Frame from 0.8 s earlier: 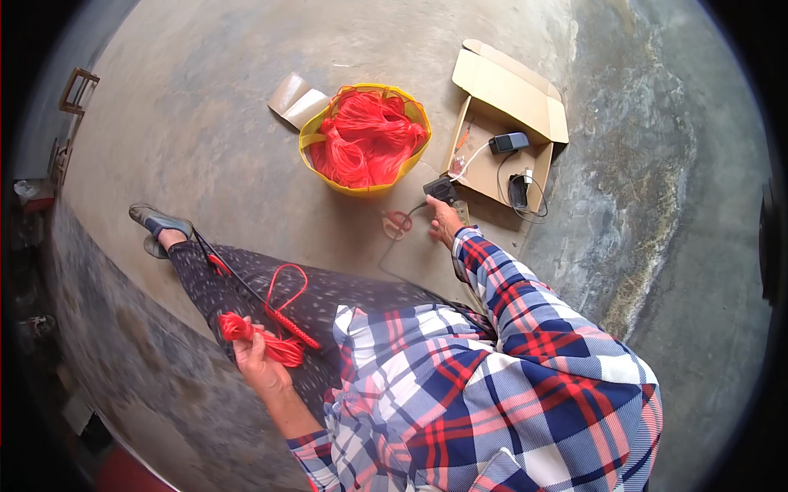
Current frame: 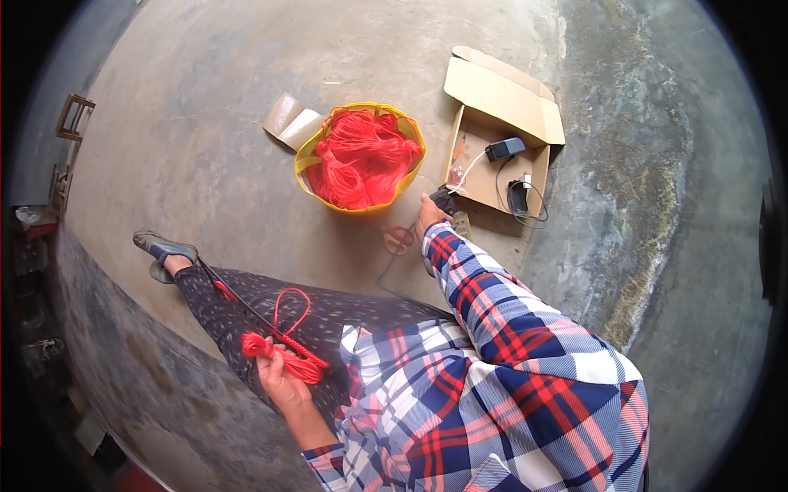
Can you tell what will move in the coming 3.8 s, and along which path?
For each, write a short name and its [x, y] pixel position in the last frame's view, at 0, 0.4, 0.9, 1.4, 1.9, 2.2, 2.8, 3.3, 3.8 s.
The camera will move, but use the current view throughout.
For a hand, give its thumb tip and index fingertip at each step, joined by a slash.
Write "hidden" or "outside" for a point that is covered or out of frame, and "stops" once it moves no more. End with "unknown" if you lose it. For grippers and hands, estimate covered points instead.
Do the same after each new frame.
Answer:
small black electronic device: [443, 200] [446, 201] [456, 206] [482, 214] [497, 213] [506, 210] stops
right hand: [425, 196]/[434, 216] [425, 196]/[446, 221] [438, 213]/[456, 222] [467, 223]/[491, 229] [484, 223]/[510, 221] [496, 220]/[520, 215] [502, 218]/[525, 210] stops

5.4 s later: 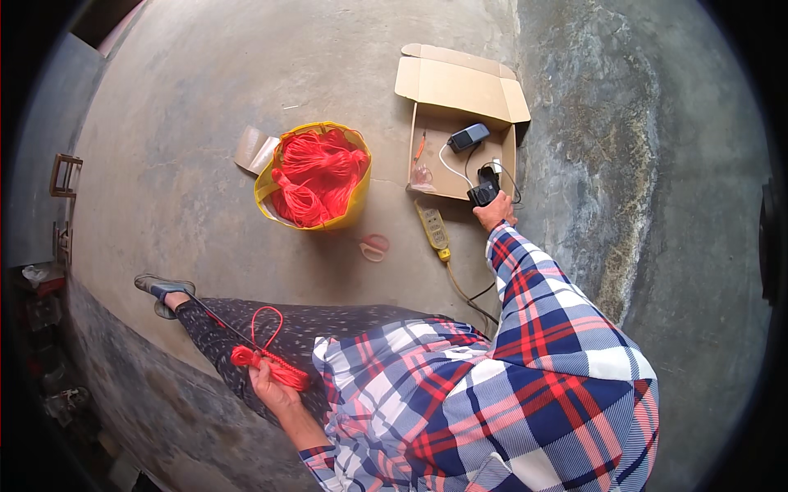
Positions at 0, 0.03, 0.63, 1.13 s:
right hand: [478, 210]/[500, 194] [477, 210]/[501, 193] [483, 203]/[504, 189] [506, 175]/[505, 175]

